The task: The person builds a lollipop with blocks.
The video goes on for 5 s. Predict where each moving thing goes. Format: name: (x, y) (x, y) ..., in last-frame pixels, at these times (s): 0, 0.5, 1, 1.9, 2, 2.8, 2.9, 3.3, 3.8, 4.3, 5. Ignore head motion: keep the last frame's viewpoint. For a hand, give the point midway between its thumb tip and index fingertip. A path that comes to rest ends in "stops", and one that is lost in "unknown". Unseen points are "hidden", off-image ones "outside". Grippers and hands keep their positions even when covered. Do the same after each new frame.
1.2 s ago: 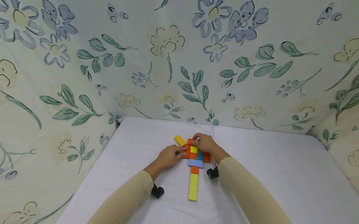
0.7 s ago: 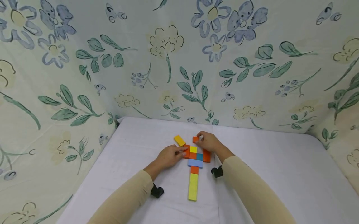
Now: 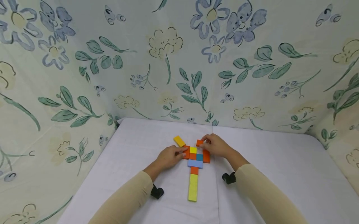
small orange cube block: (200, 143) (200, 149) stops
left hand: (189, 153) (189, 153) (189, 153) (189, 153) (189, 153) (189, 153) (189, 153) (189, 153) (180, 142) stops
right hand: (203, 145) (202, 151) (203, 152) (204, 151) (205, 151) (210, 154) stops

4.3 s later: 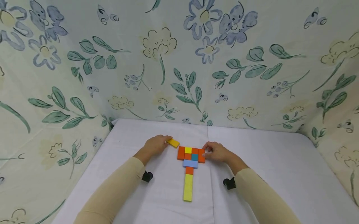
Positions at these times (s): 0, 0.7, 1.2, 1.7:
golden yellow rectangular block: (173, 142) (174, 141) (190, 143) (192, 145)
left hand: (172, 143) (173, 143) (188, 144) (190, 144)

